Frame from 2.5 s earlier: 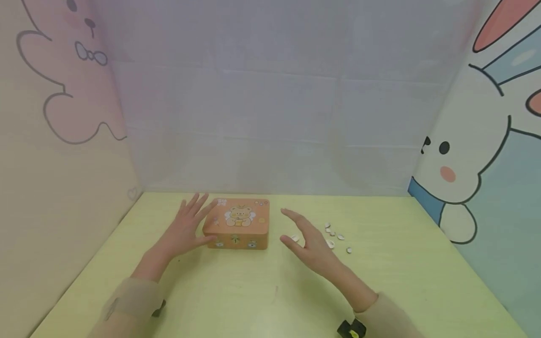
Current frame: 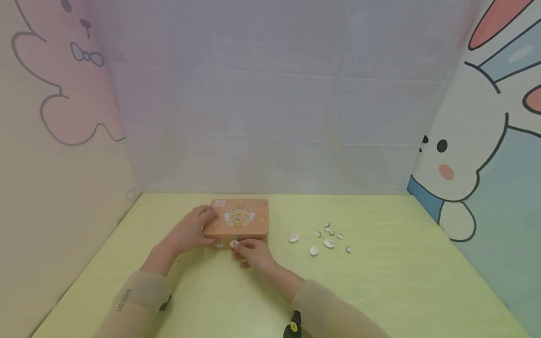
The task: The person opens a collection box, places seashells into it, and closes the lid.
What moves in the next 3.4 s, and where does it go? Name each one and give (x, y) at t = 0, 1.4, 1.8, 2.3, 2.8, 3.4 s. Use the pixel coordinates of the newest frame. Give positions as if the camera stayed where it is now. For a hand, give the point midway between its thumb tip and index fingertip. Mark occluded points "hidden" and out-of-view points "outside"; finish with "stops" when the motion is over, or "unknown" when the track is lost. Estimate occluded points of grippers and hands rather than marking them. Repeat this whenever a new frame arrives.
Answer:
left hand: (218, 229) (212, 217) (206, 210) (204, 196) (202, 185) (203, 177)
right hand: (232, 247) (231, 231) (235, 226) (248, 221) (263, 219) (263, 222)

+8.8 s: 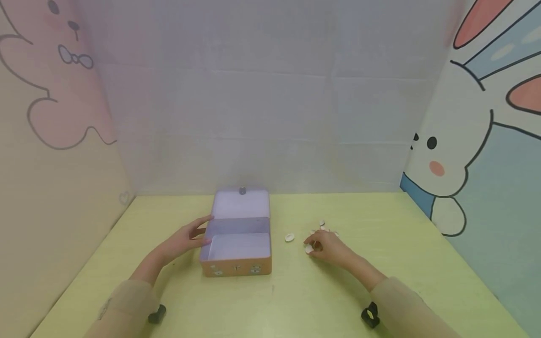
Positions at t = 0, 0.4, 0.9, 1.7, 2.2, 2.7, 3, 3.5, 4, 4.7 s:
rounded white seashell: (309, 249) (308, 249) (304, 242) (286, 231) (267, 234) (261, 237) (266, 249) stops
right hand: (305, 250) (306, 250) (301, 243) (282, 233) (265, 236) (258, 238) (259, 236) (267, 235) (267, 235) (288, 226)

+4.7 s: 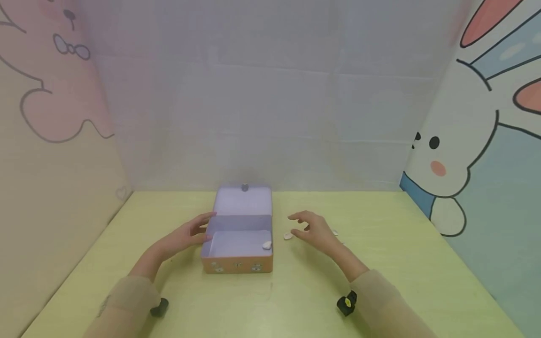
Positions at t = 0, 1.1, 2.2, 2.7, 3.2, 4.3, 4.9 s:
oval white seashell: (287, 236) (288, 236) (287, 229) (277, 228) (265, 230) (265, 241) (265, 241)
right hand: (288, 224) (287, 238) (284, 231) (275, 229) (263, 233) (261, 233) (283, 226)

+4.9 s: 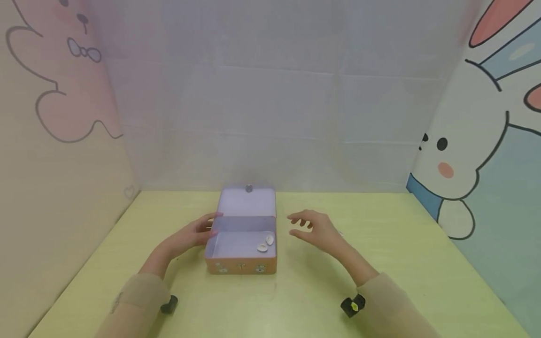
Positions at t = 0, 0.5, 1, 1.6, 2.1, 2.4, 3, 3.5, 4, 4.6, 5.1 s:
small white seashell: (347, 247) (347, 247) (347, 247) (347, 247) (348, 247) (348, 249) (348, 249) (340, 241) (329, 230) (307, 222) (287, 227)
right hand: (288, 225) (316, 226) (339, 236) (347, 245) (346, 248) (347, 249) (347, 248) (340, 240) (330, 230) (308, 223) (286, 226)

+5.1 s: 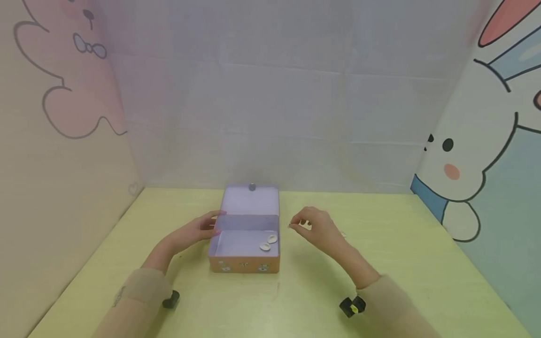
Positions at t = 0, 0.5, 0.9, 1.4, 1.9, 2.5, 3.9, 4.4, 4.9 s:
small white seashell: (290, 226) (273, 235) (272, 238) (274, 251) stops
right hand: (290, 226) (274, 234) (272, 236) (276, 233) (292, 230) (317, 227) (328, 241) stops

